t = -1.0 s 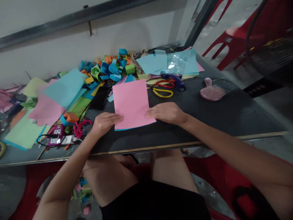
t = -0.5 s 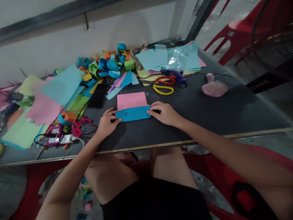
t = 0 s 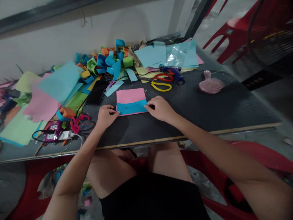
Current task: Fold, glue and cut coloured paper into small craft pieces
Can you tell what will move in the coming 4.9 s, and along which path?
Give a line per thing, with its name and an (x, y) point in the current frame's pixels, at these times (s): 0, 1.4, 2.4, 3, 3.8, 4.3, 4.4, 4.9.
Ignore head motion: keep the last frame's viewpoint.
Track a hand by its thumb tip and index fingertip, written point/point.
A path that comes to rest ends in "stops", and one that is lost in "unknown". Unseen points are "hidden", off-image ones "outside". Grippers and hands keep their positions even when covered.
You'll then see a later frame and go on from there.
pink paper sheet: (131, 100) (131, 88) (132, 88) (132, 88) (132, 92) stops
long blue paper strip with writing: (132, 108) (131, 97) (131, 98) (131, 98) (133, 102) stops
left hand: (118, 112)/(118, 115) (119, 96)/(110, 104) (120, 97)/(109, 105) (119, 97)/(109, 105) (121, 102)/(119, 104) (122, 102)/(118, 102) (122, 102)/(118, 102) (121, 101)/(116, 98)
right hand: (145, 106)/(150, 112) (142, 95)/(143, 95) (144, 94)/(147, 99) (145, 94)/(145, 98) (146, 100)/(146, 103) (146, 100)/(145, 99) (146, 100)/(145, 99) (147, 99)/(140, 92)

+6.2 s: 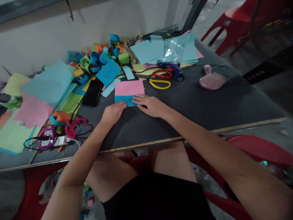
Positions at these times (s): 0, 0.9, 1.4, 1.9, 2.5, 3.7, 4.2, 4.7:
left hand: (124, 108)/(127, 106) (127, 110)/(128, 106) (128, 110)/(128, 106) (127, 109)/(129, 106) (128, 109)/(129, 104) (125, 102)/(125, 97) (125, 104)/(126, 96) (121, 101)/(119, 97)
right hand: (138, 105)/(129, 102) (138, 100)/(134, 95) (129, 99)/(133, 96) (128, 98)/(134, 98) (130, 95)/(130, 96) (131, 98)/(130, 96) (132, 95)/(130, 95) (130, 100)/(132, 98)

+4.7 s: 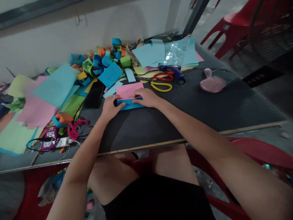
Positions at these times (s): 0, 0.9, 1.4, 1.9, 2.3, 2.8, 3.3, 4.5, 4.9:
left hand: (123, 103)/(121, 99) (120, 102)/(118, 107) (120, 102)/(118, 107) (121, 102)/(117, 104) (124, 105)/(126, 101) (129, 117)/(129, 109) (125, 111)/(130, 109) (128, 117)/(130, 109) (127, 109)/(127, 106)
right hand: (131, 102)/(134, 100) (132, 100)/(133, 99) (131, 100)/(134, 99) (131, 100)/(132, 98) (132, 98)/(130, 97) (131, 98)/(129, 95) (131, 99)/(130, 95) (134, 121)/(131, 105) (140, 117)/(138, 104)

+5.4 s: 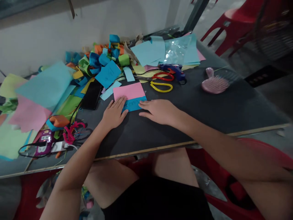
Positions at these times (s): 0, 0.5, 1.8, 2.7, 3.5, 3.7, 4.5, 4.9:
pink paper sheet: (130, 94) (127, 93) (128, 94) (128, 95) (128, 95) (127, 94) (127, 97) (127, 99)
long blue paper strip with writing: (133, 105) (130, 102) (130, 104) (131, 105) (125, 110) (124, 109) (133, 107) (54, 77)
left hand: (127, 110)/(126, 98) (128, 110)/(116, 94) (125, 111)/(127, 106) (124, 111)/(126, 105) (123, 112)/(121, 104) (123, 112)/(121, 103) (120, 112)/(118, 111) (67, 95)/(67, 91)
right hand: (139, 112)/(138, 105) (138, 102)/(136, 95) (138, 103)/(134, 102) (145, 118)/(136, 109) (115, 99)/(111, 83) (117, 100)/(113, 85) (134, 91)/(127, 89) (128, 111)/(123, 97)

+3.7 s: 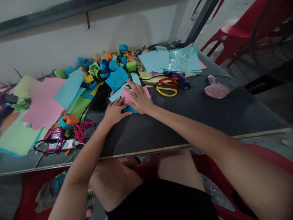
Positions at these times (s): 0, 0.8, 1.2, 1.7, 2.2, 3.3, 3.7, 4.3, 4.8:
pink paper sheet: (136, 96) (136, 99) (136, 101) (137, 95) (137, 93) (132, 92) (134, 92) (141, 91) (140, 93)
long blue paper strip with writing: (133, 109) (141, 107) (73, 78) (78, 100) stops
left hand: (131, 113)/(128, 104) (128, 113)/(126, 112) (81, 94)/(81, 91) (135, 110)/(133, 105) (132, 103)/(134, 103) (130, 103)/(132, 101) (129, 103)/(131, 101) (137, 106)/(141, 105) (138, 106)/(141, 106)
right hand: (126, 101)/(123, 87) (143, 93)/(135, 92) (136, 112)/(131, 99) (136, 109)/(134, 108) (138, 101)/(135, 103) (144, 96)/(142, 98) (147, 93)/(145, 95) (141, 101)/(140, 102) (141, 101)/(139, 103)

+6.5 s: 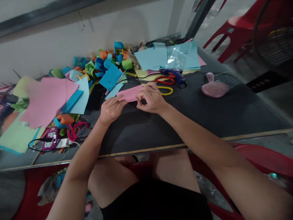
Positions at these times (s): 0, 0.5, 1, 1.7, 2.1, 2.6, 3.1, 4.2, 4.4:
pink paper sheet: (131, 94) (123, 82) (131, 86) (123, 95) (124, 96) (124, 96) (125, 94) (142, 123) (145, 128)
left hand: (124, 103)/(126, 104) (109, 96)/(111, 94) (121, 104)/(125, 103) (126, 105)/(130, 104) (126, 105)/(130, 104) (125, 105)/(127, 104) (121, 102)/(124, 99) (121, 97)/(128, 103) (132, 112)/(131, 107)
right hand: (140, 99)/(139, 100) (151, 90)/(149, 88) (140, 95)/(138, 95) (136, 103)/(137, 104) (136, 102)/(138, 104) (140, 102)/(141, 102) (146, 98)/(147, 95) (132, 109)/(134, 109) (132, 112)/(132, 109)

